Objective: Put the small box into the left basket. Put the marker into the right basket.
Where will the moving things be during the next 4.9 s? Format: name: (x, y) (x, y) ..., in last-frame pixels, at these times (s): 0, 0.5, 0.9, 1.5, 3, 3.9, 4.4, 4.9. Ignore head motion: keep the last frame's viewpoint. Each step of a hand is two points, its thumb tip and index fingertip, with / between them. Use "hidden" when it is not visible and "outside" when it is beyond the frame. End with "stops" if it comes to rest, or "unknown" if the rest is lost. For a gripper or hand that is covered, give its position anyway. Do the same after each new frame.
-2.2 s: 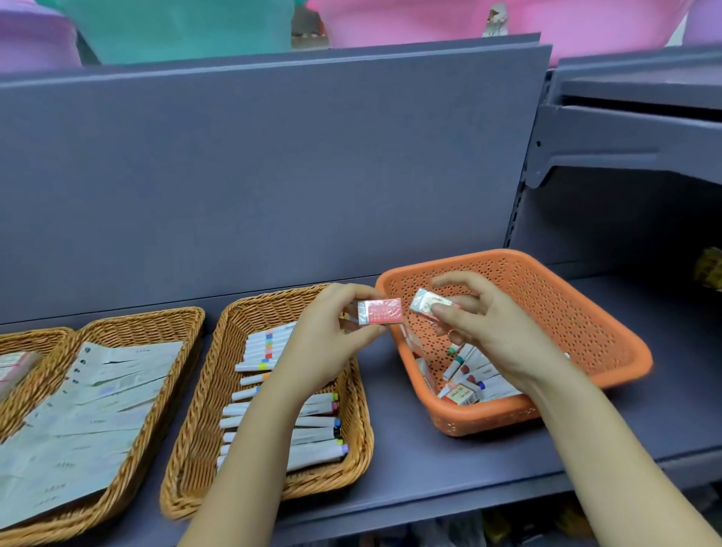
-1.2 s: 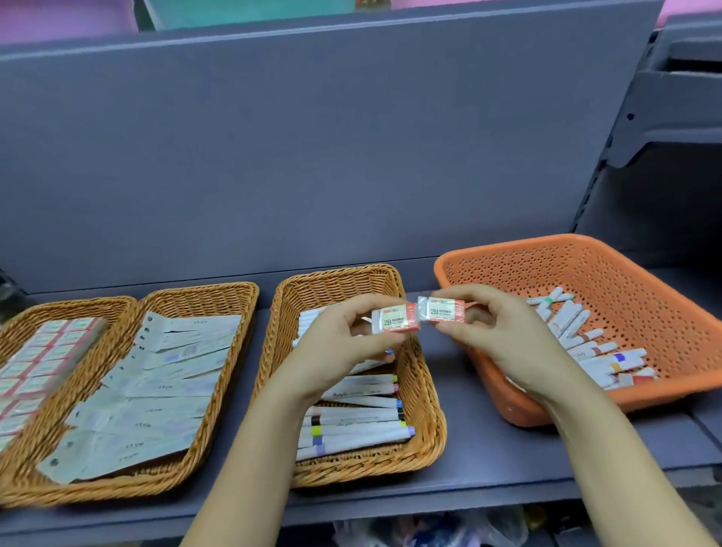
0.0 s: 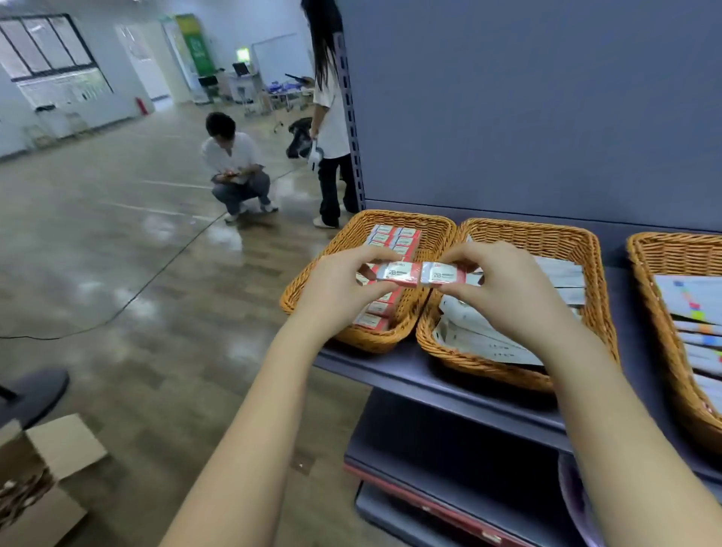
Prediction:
small red and white eraser box: (398, 272) (358, 264) (350, 271) (346, 269) (364, 275) hidden hidden hidden
small red and white eraser box: (443, 274) (401, 264) (381, 278) (377, 278) (390, 282) hidden hidden hidden
left hand: (397, 285)/(402, 257) (366, 275)/(368, 255) (361, 280)/(363, 263) (360, 275)/(365, 264) outside outside unknown
right hand: (437, 279)/(434, 257) (393, 268)/(400, 252) (378, 283)/(387, 267) (382, 279)/(391, 268) outside outside unknown

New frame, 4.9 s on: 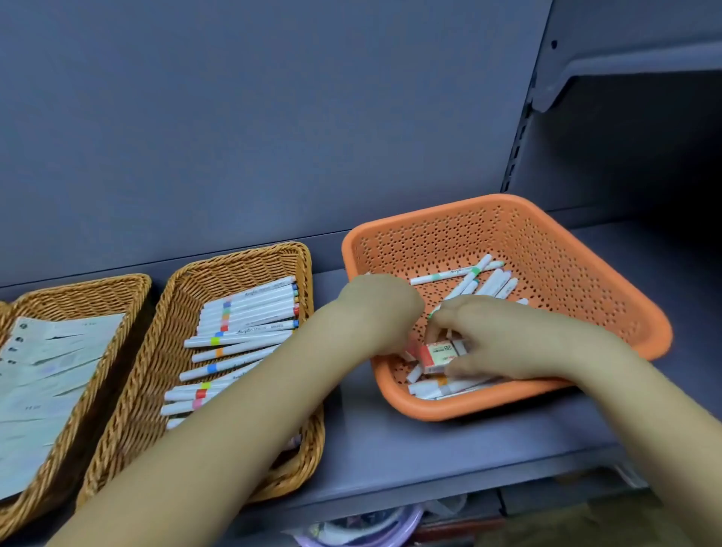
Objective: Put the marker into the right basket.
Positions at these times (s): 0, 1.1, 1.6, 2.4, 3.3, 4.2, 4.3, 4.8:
small red and white eraser box: (411, 348) (368, 282) (346, 283) (251, 326) outside outside outside outside
small red and white eraser box: (438, 354) (414, 285) (382, 289) (274, 321) outside outside outside outside
left hand: (408, 340)/(394, 322) (343, 314)/(349, 270) (295, 267)/(323, 276) (217, 354)/(215, 324) outside outside outside outside
right hand: (432, 362)/(418, 343) (391, 316)/(386, 270) (363, 314)/(357, 273) (260, 335)/(250, 306) outside outside outside outside

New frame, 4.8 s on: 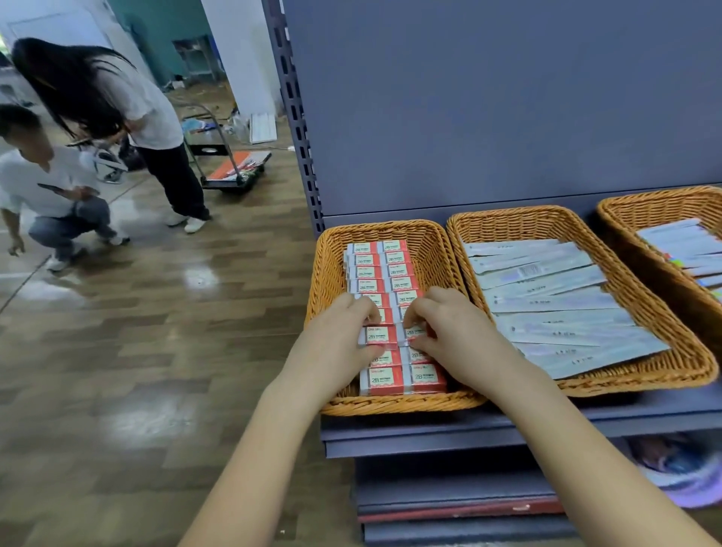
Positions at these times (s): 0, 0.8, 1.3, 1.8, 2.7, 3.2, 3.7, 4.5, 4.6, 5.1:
left hand: (388, 340)/(382, 314) (414, 292)/(401, 277) (570, 271)/(556, 245) outside outside outside outside outside outside outside
right hand: (406, 330)/(402, 314) (415, 280)/(413, 260) (581, 266)/(586, 246) outside outside outside outside outside outside outside

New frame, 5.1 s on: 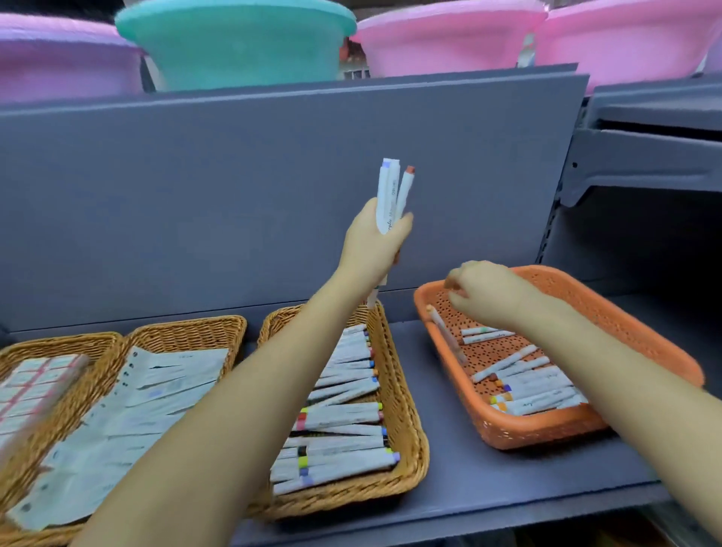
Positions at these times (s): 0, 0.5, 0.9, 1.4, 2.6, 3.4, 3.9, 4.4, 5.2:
bunch of white markers: (389, 214) (267, 305) (277, 341) (275, 344) (267, 356) (288, 359) (260, 342) (273, 351) (307, 354)
white marker with lavender band: hidden hidden hidden hidden hidden hidden (313, 394) (323, 436) (326, 438)
white marker with green band: hidden hidden hidden hidden hidden hidden (257, 341) (271, 350) (301, 358)
left hand: (404, 215)/(396, 222) (277, 316)/(263, 313) (285, 349)/(278, 337) (283, 357)/(267, 349) (277, 372)/(266, 365) (307, 369)/(299, 358) (271, 359)/(259, 353) (290, 366)/(268, 363) (321, 375)/(302, 367)
right hand: (453, 284)/(453, 288) (311, 330)/(318, 327) (293, 345)/(288, 340) (354, 334)/(345, 330) (353, 336)/(354, 331) (328, 376)/(312, 358) (347, 388)/(344, 379) (344, 416)/(334, 400) (330, 346)/(325, 327)

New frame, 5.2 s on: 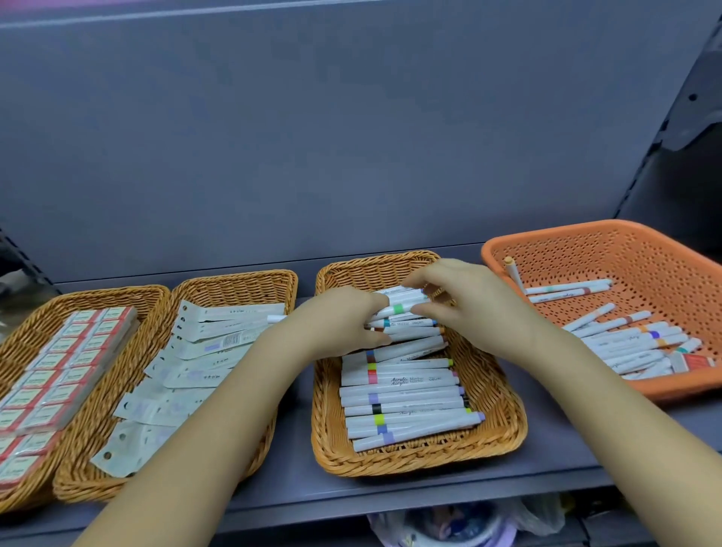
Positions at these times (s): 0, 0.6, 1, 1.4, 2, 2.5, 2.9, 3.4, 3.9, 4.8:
bunch of white markers: (386, 310) (361, 306) (349, 308) (331, 302) (364, 315) (398, 298) (395, 334) (384, 338) stops
white marker with green band: (378, 314) (417, 279) (428, 265) (387, 355) (395, 355) stops
bunch of white markers: (569, 291) (569, 291) (569, 291) (569, 291) (569, 291) (569, 291) (569, 291) (569, 291) (569, 291) (601, 293)
left hand: (392, 332)/(373, 324) (380, 308)/(365, 306) (366, 316)/(355, 310) (348, 311)/(335, 305) (381, 315)/(367, 310) (344, 314)/(335, 309) (345, 315)/(337, 314) (407, 279)/(395, 279) (525, 250)/(508, 240) (609, 327)/(563, 296)
right hand: (409, 301)/(400, 282) (438, 268)/(432, 268) (426, 258)/(410, 246) (395, 344)/(377, 337) (363, 303)/(365, 303) (444, 286)/(446, 283) (437, 307)/(423, 305) (454, 260)/(443, 261) (602, 271)/(589, 263) (624, 286)/(603, 281)

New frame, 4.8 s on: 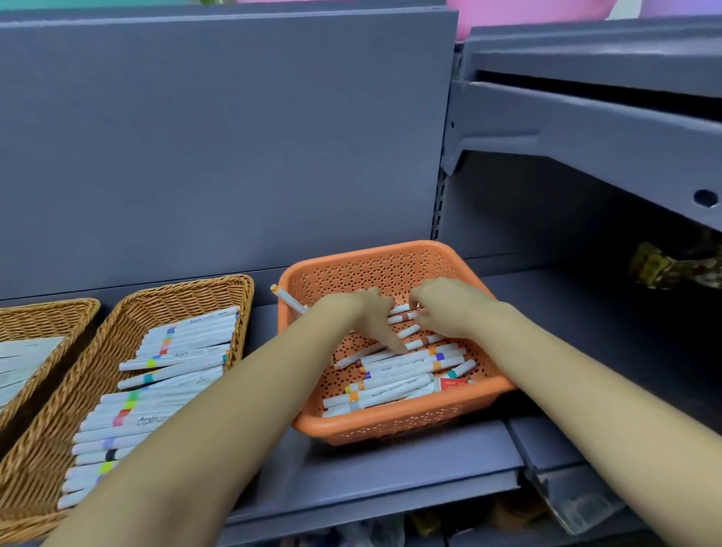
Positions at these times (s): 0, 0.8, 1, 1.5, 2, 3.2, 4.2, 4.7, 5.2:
bunch of white markers: (397, 316) (397, 288) (370, 247) (255, 210) (79, 329) (74, 327) (71, 319) (60, 314) (78, 316)
left hand: (406, 350)/(384, 317) (388, 299)/(383, 298) (384, 261)/(367, 267) (281, 223)/(256, 235) (113, 323)/(104, 314) (103, 329)/(90, 325) (96, 323)/(84, 316) (88, 311)/(75, 310) (112, 311)/(112, 303)
right hand: (419, 308)/(411, 303) (423, 254)/(418, 256) (426, 244)/(419, 240) (329, 254)/(330, 248) (146, 312)/(156, 305) (111, 346)/(109, 335) (177, 278)/(166, 283) (144, 364)/(151, 355) (109, 315)/(108, 313)

